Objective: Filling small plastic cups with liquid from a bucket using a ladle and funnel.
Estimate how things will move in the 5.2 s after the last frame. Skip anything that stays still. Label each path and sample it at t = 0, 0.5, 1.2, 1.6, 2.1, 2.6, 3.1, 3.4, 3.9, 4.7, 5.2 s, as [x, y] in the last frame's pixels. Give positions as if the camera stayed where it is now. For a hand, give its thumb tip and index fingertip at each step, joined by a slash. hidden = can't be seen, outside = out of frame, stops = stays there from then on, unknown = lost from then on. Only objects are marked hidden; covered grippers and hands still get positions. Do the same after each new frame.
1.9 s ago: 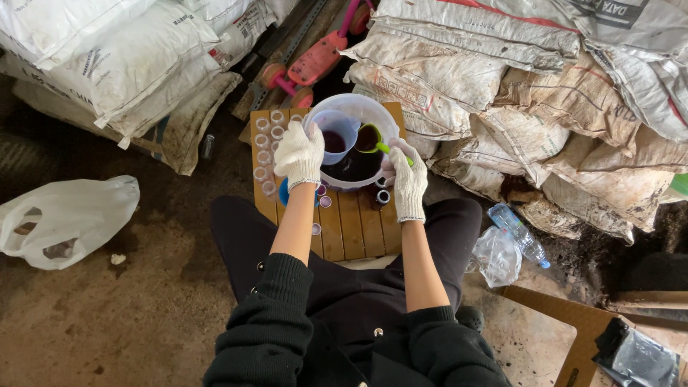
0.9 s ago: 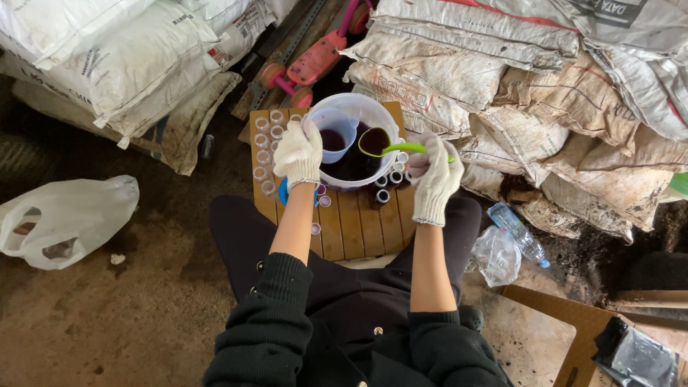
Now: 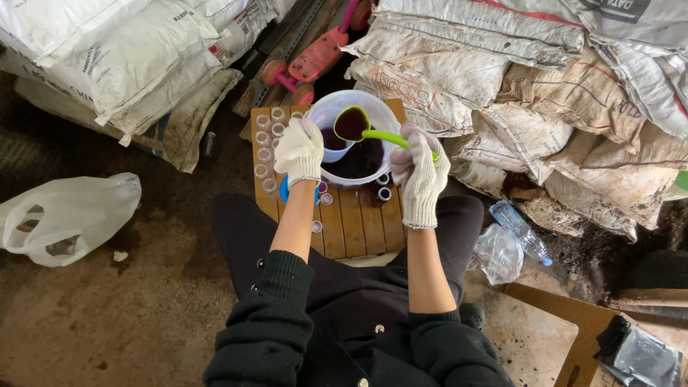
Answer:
green plastic ladle: [370, 133] [366, 120] [364, 96] [376, 76] [385, 72] [383, 116] [377, 145] [361, 154] [378, 156] stops
right hand: [417, 135]/[409, 130] [412, 136]/[405, 127] [421, 144]/[413, 127] [422, 155]/[423, 132] [416, 151]/[419, 125] [392, 145]/[398, 127] [384, 153]/[384, 139] [377, 149]/[375, 142] [386, 149]/[387, 145] stops

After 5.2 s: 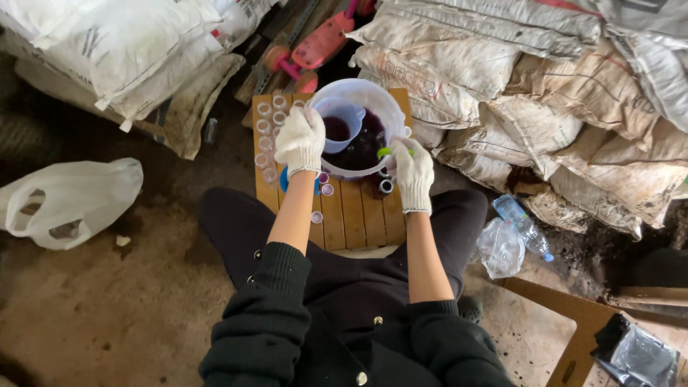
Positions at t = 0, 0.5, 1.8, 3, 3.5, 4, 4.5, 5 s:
green plastic ladle: [383, 152] [385, 144] [385, 127] [387, 132] [391, 104] [389, 122] [378, 145] [383, 139]
right hand: [395, 145]/[393, 142] [395, 142]/[395, 135] [398, 149]/[401, 134] [416, 145]/[418, 132] [408, 150]/[409, 132] [398, 154]/[399, 139] [386, 160]/[388, 145] [397, 156]/[400, 139]

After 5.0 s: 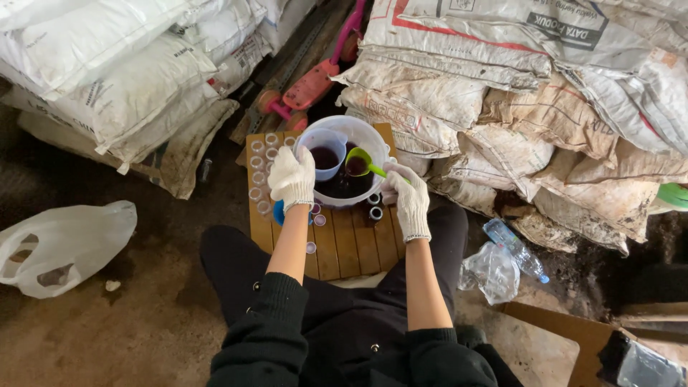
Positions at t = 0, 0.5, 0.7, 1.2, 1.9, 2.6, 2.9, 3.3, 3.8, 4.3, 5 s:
green plastic ladle: [371, 167] [368, 152] [369, 155] [370, 161] [368, 167] [370, 173] [374, 164] [373, 146] [368, 165] [364, 178] [376, 138]
right hand: [384, 182]/[387, 166] [380, 181]/[379, 170] [380, 182]/[379, 171] [379, 183]/[378, 172] [378, 185]/[377, 173] [382, 185]/[383, 171] [387, 183]/[390, 166] [388, 179]/[386, 162] [379, 187]/[374, 174] [390, 179]/[392, 169] [397, 177]/[397, 161]

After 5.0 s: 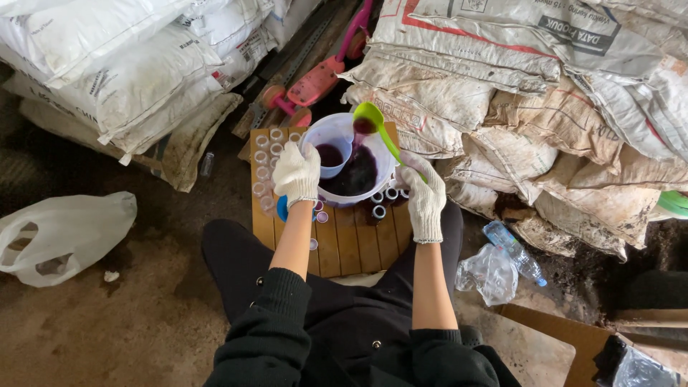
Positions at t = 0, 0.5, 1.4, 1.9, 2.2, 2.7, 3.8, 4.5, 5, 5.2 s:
green plastic ladle: [383, 132] [376, 136] [368, 179] [371, 148] [374, 137] [364, 171] [354, 188] [361, 185] [369, 177] [362, 184]
right hand: [403, 172]/[403, 156] [393, 175]/[391, 159] [383, 181]/[382, 172] [389, 175]/[391, 161] [389, 171]/[389, 152] [374, 183]/[376, 175] [370, 182]/[369, 174] [375, 180]/[377, 171] [377, 172]/[380, 167] [374, 179]/[376, 171]

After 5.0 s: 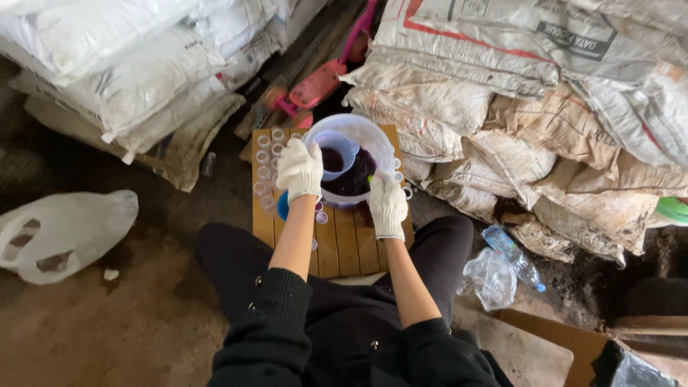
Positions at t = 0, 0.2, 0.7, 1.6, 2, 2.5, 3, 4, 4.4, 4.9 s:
green plastic ladle: [370, 178] [363, 185] [368, 184] [356, 183] [367, 175] [360, 172] [355, 176] [372, 171] [366, 173] [372, 172]
right hand: [378, 173]/[382, 168] [375, 180]/[377, 172] [379, 175]/[379, 174] [376, 180]/[377, 173] [379, 181]/[380, 173] [380, 184]/[382, 176] [378, 183]/[378, 175] [387, 182]/[390, 173] [386, 181]/[391, 172] [396, 178]/[399, 170]

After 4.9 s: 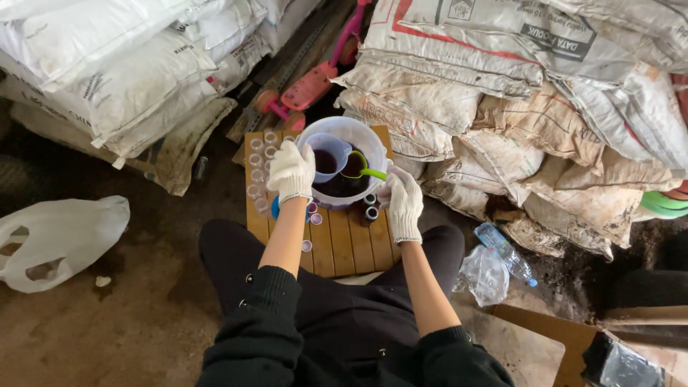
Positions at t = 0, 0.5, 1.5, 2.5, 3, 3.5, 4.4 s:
green plastic ladle: [365, 172] [367, 156] [361, 169] [364, 166] [366, 178] [373, 173] [355, 138]
right hand: [389, 177]/[393, 169] [381, 171]/[379, 166] [377, 184]/[380, 172] [369, 179]/[368, 184] [385, 188]/[394, 176] [407, 180]/[408, 168] [392, 177]/[394, 160]

